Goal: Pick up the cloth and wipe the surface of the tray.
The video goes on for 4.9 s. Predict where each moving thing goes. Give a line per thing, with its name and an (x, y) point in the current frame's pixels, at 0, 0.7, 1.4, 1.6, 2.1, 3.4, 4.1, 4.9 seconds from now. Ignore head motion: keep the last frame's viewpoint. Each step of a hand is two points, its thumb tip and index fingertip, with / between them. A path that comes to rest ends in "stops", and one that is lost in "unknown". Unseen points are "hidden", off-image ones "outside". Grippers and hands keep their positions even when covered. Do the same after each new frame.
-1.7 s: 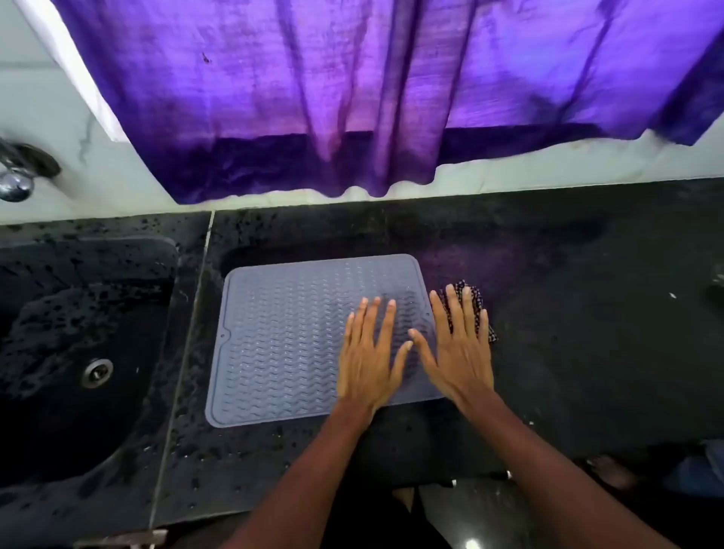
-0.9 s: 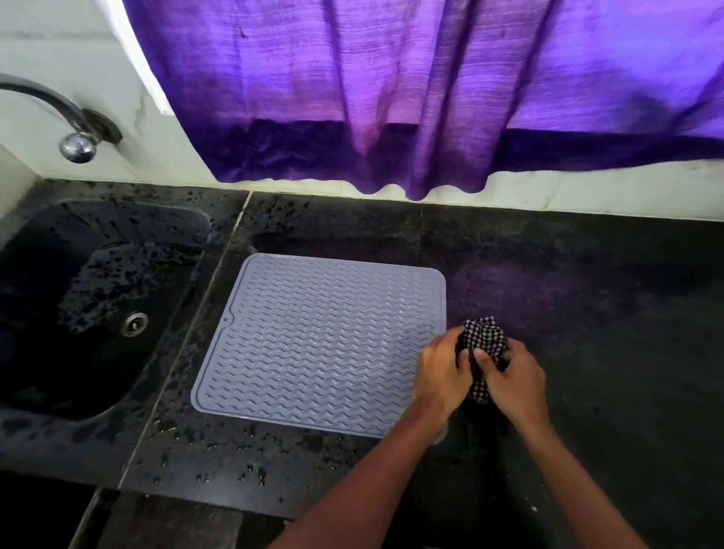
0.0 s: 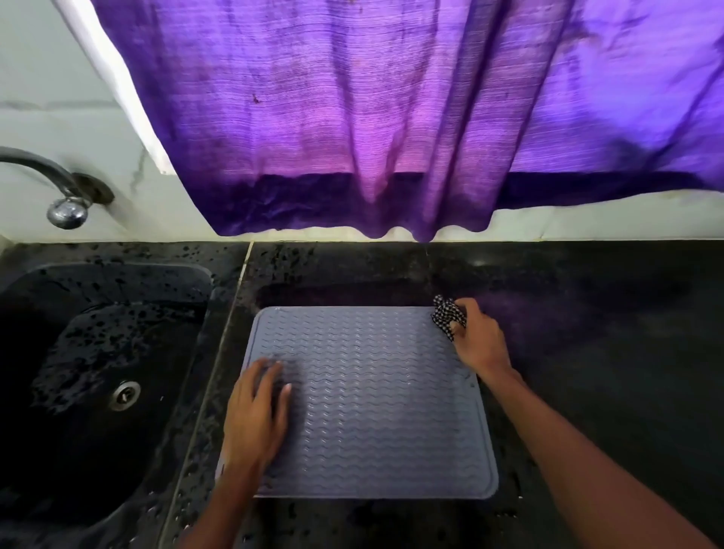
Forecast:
black and white checkered cloth: (448, 316) (431, 315) (429, 316) (421, 311) (399, 310) (363, 313) (353, 305) (275, 314)
right hand: (457, 326)/(459, 307) (435, 321)/(441, 313) (430, 319)/(437, 313) (425, 322)/(435, 316) (399, 312)/(405, 311) (365, 318)/(371, 315) (353, 310)/(360, 306) (281, 317)/(289, 317)

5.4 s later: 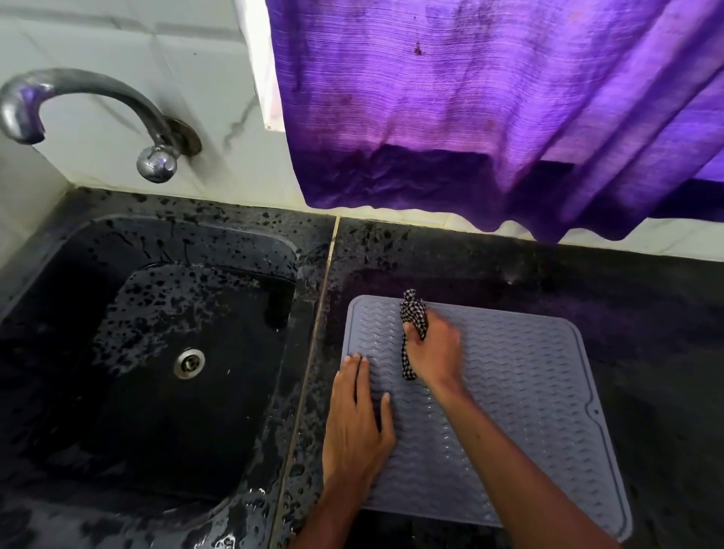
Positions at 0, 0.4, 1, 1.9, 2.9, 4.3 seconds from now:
black and white checkered cloth: (413, 319) (378, 315) (449, 317) (475, 316) (411, 316) (454, 319)
left hand: (383, 393)/(362, 360) (387, 401)/(352, 357) (400, 399)/(376, 359) stops
right hand: (410, 323)/(417, 318) (373, 317)/(379, 314) (444, 320)/(450, 319) (469, 323)/(474, 320) (408, 321)/(414, 314) (471, 323)/(451, 306)

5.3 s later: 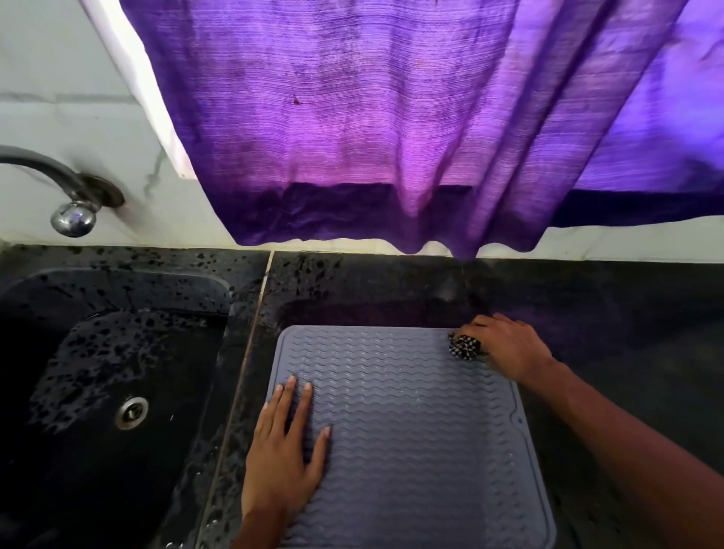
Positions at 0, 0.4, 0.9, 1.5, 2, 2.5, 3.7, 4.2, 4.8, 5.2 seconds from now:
black and white checkered cloth: (464, 346) (397, 338) (456, 348) (487, 347) (410, 344) (417, 344) (312, 342) (283, 344) (391, 342) (367, 342)
right hand: (477, 355)/(454, 332) (419, 349)/(389, 327) (470, 360)/(445, 335) (499, 364)/(481, 342) (426, 349)/(401, 335) (437, 354)/(416, 337) (328, 343)/(313, 329) (310, 339)/(286, 323) (407, 345)/(392, 328) (389, 349)/(371, 332)

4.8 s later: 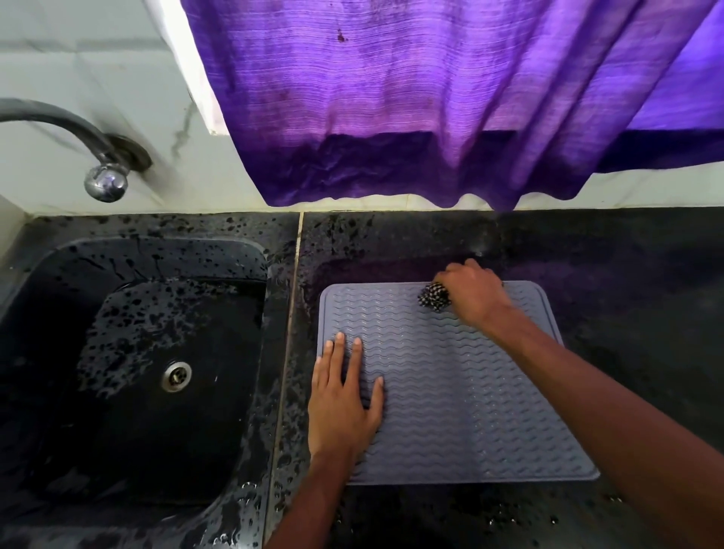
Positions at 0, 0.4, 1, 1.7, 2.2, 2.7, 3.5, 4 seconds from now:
black and white checkered cloth: (434, 295) (411, 297) (532, 293) (480, 302) (414, 302) (425, 309) (322, 309) (436, 303)
right hand: (452, 298)/(435, 282) (433, 302)/(413, 287) (547, 295)/(531, 287) (501, 308)/(481, 293) (429, 309)/(414, 299) (442, 316)/(424, 303) (342, 316)/(323, 294) (453, 307)/(438, 292)

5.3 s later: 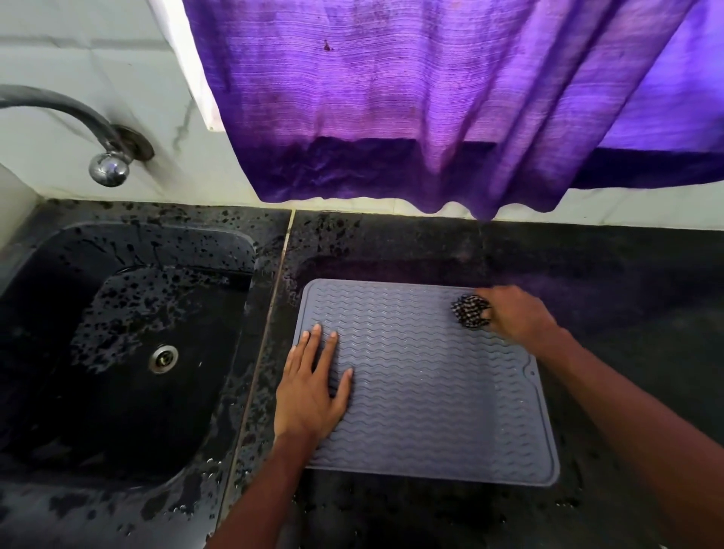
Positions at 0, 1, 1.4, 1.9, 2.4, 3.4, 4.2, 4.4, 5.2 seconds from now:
black and white checkered cloth: (469, 310) (499, 316) (456, 318) (385, 307) (333, 306) (346, 314) (422, 322) (447, 324) (476, 325)
right hand: (484, 319)/(472, 297) (518, 328)/(494, 308) (476, 331)/(452, 308) (406, 311)/(383, 295) (347, 314)/(332, 293) (365, 317)/(350, 313) (440, 329)/(416, 305) (460, 327)/(442, 312) (493, 337)/(472, 310)

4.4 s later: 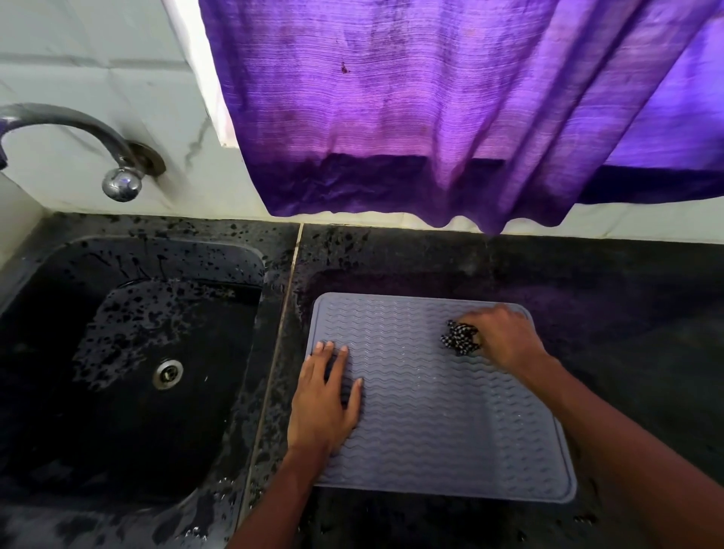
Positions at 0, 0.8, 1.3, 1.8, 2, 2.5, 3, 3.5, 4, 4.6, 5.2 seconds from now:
black and white checkered cloth: (459, 337) (488, 338) (495, 337) (466, 338) (455, 334) (435, 334) (404, 334) (372, 326) (334, 327) (341, 305) (393, 303)
left hand: (357, 380)/(340, 349) (358, 381)/(341, 350) (358, 380)/(341, 350) (358, 380)/(342, 350) (358, 381)/(341, 350) (357, 380)/(341, 350) (362, 381)/(342, 344) (364, 382)/(340, 344) (364, 380)/(320, 339) stops
right hand: (473, 341)/(453, 326) (505, 350)/(483, 323) (518, 349)/(491, 325) (484, 355)/(460, 330) (472, 351)/(450, 324) (457, 350)/(432, 323) (425, 353)/(400, 322) (395, 343)/(369, 314) (360, 338)/(333, 314) (360, 315)/(338, 298) (416, 316)/(393, 300)

